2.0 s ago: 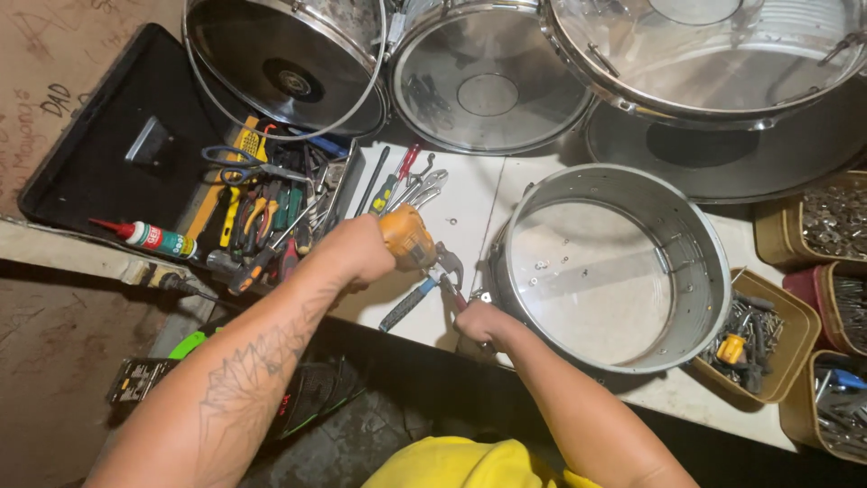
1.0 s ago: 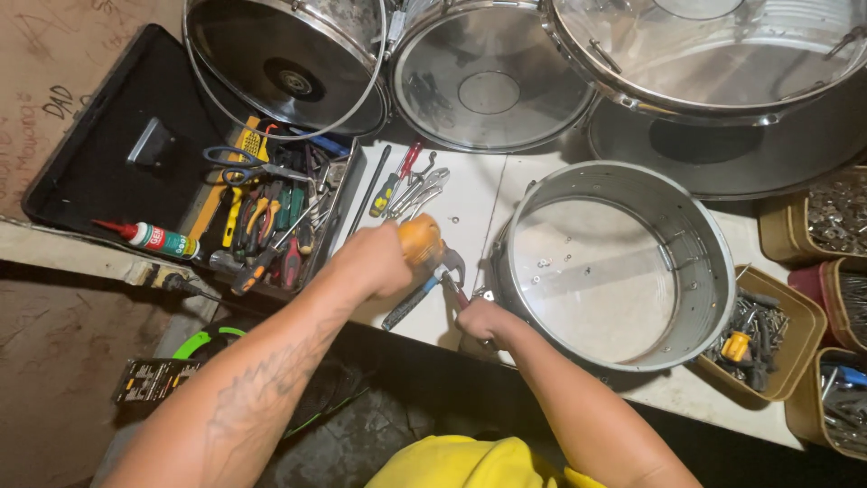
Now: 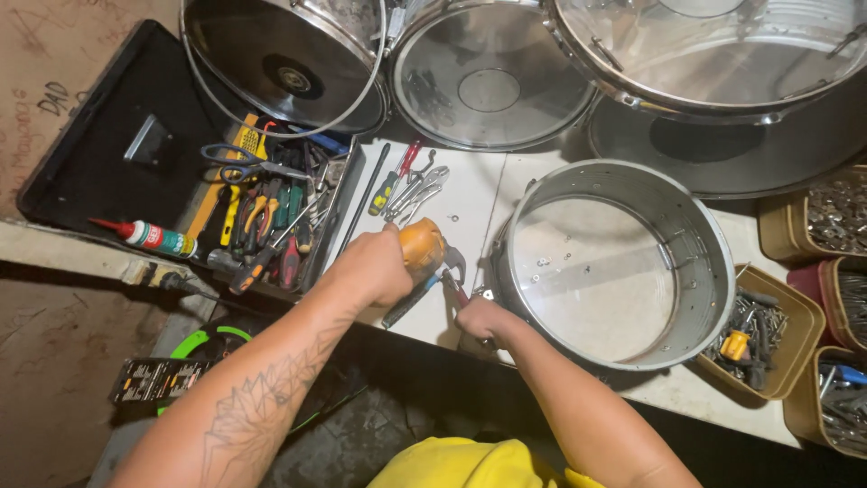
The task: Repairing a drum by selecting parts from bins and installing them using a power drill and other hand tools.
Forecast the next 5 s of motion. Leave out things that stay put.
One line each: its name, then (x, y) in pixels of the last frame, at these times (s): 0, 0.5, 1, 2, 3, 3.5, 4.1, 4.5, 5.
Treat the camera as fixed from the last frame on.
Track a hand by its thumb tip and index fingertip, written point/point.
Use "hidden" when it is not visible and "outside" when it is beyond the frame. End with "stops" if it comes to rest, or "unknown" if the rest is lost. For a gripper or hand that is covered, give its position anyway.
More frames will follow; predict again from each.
orange power drill: (417, 245) (425, 236) (423, 236) (395, 278) (339, 316) (341, 316) (343, 313) stops
left hand: (408, 278)/(391, 247) (413, 273)/(399, 248) (410, 269)/(398, 242) (386, 309)/(372, 273) (343, 335)/(342, 334) (343, 336)/(342, 336) (347, 333)/(346, 334) stops

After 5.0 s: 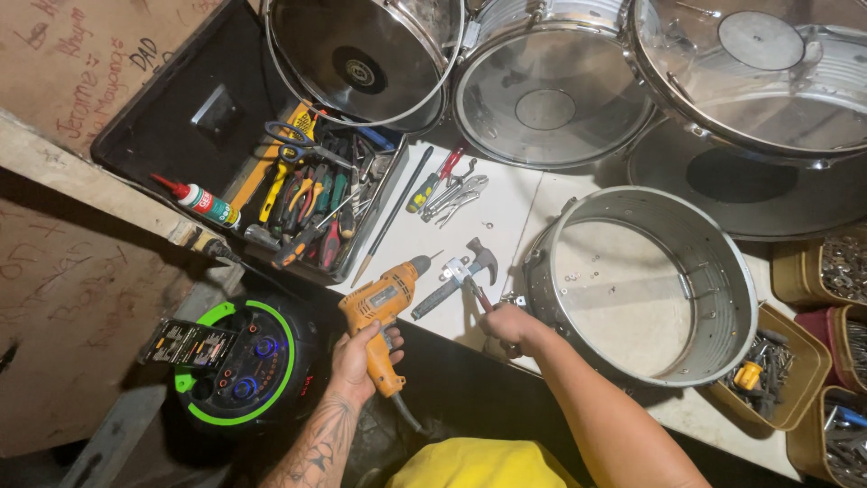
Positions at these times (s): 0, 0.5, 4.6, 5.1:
orange power drill: (378, 302) (390, 289) hidden hidden
red-handled locking pliers: (482, 298) (501, 317) hidden hidden
left hand: (379, 321)/(375, 324) (382, 309)/(395, 310) outside outside
right hand: (487, 330)/(488, 327) (508, 351)/(501, 336) unknown

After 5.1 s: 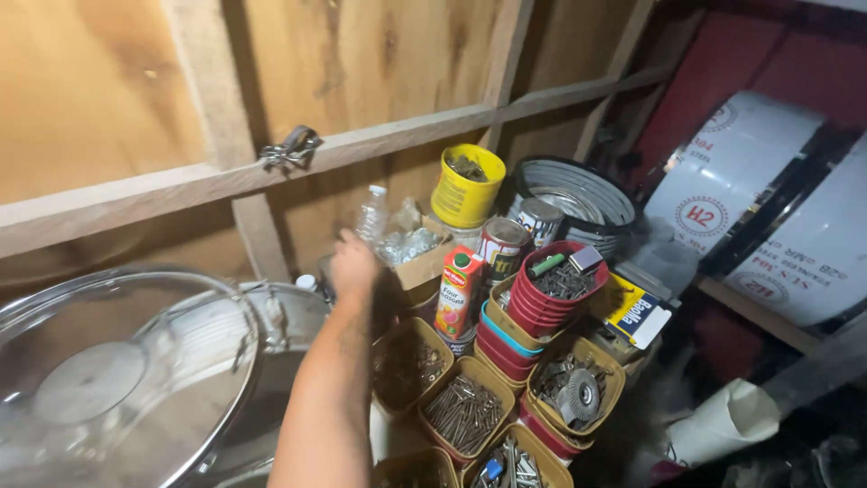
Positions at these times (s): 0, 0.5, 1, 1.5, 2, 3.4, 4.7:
clear plastic bottle with white cap: (370, 220) outside outside outside outside outside outside
left hand: (357, 248)/(341, 233) outside outside outside outside outside outside

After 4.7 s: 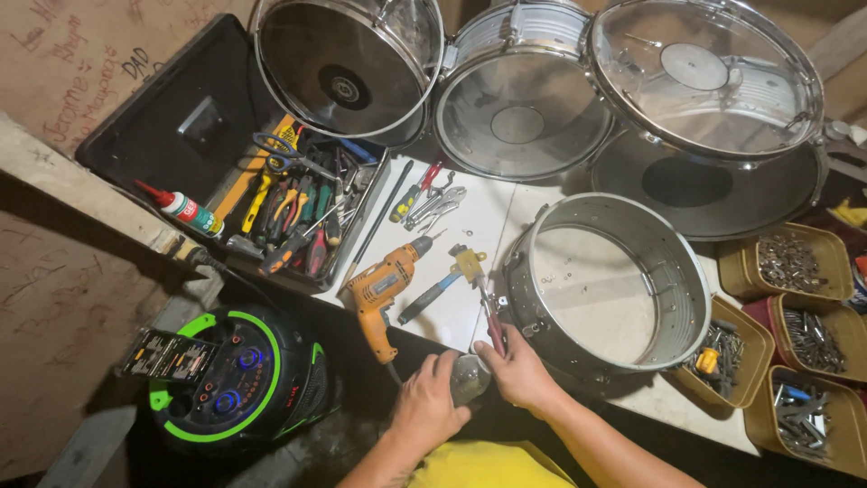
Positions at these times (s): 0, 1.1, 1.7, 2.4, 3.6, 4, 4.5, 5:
red-handled locking pliers: (492, 323) (491, 337) (510, 338) (502, 339) (490, 309) (469, 298) stops
small metal bracket: (469, 263) (465, 289) (491, 283) (480, 287) (475, 268) (449, 272) stops
clear plastic bottle with white cap: (465, 380) (545, 436) (548, 428) (548, 448) (490, 375) (411, 289) (413, 283) (423, 278)
left hand: (468, 412)/(455, 358) (548, 453)/(560, 396) (575, 440)/(558, 410) (548, 458)/(542, 431) (496, 393)/(496, 357) (422, 317)/(394, 297) (416, 308)/(391, 287) (421, 303)/(398, 279)
right hand: (478, 340)/(486, 337) (488, 358)/(488, 358) (504, 357)/(514, 347) (498, 359)/(501, 351) (482, 330)/(478, 334) (467, 316)/(472, 324) (473, 309)/(477, 319) (471, 302)/(477, 315)

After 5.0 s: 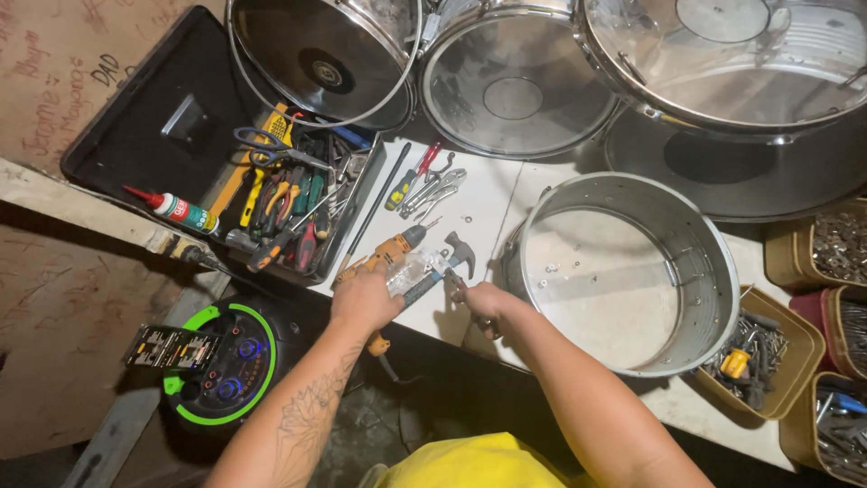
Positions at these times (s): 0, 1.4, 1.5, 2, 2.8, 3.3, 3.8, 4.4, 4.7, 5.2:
orange power drill: (383, 255) (383, 255) (383, 255) (383, 255) (383, 255) (383, 255) (383, 255) (372, 280) (377, 279) (370, 284)
clear plastic bottle with white cap: (405, 275) (414, 272) (414, 271) (415, 270) (362, 203) (484, 168) (488, 160) stops
left hand: (405, 301)/(384, 275) (407, 300)/(394, 272) (406, 301)/(395, 274) (407, 300)/(394, 275) (395, 229)/(356, 208) (494, 186)/(480, 162) (475, 180)/(453, 146) (372, 312)/(346, 306) (383, 310)/(362, 303) (371, 316)/(356, 309)

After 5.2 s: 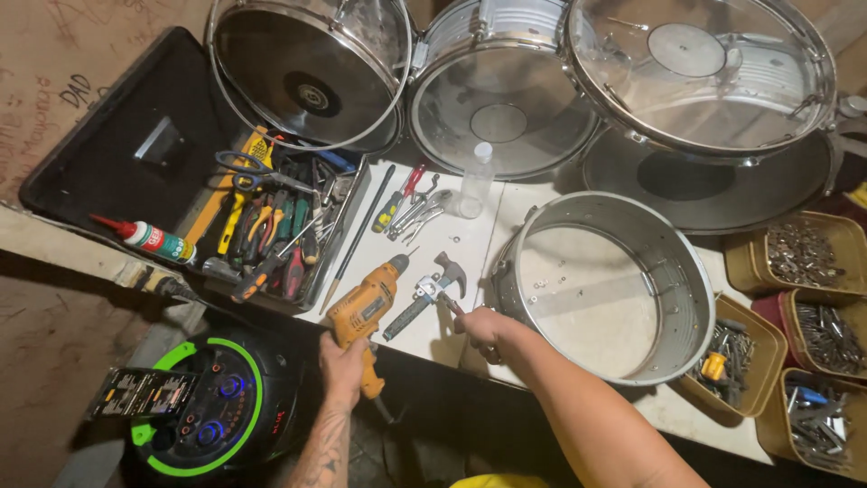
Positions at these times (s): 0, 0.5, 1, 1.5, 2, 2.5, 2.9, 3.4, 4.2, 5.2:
orange power drill: (362, 308) (373, 307) (401, 294) (444, 259) (453, 258) (443, 259) (446, 256) (445, 253) (446, 254) (454, 248)
left hand: (366, 341)/(349, 335) (347, 341)/(327, 316) (375, 325)/(351, 303) (415, 292)/(403, 255) (423, 295)/(412, 250) (417, 288)/(407, 254) (417, 286)/(407, 253) (420, 289)/(409, 254) (420, 289)/(411, 258) (428, 280)/(417, 243)

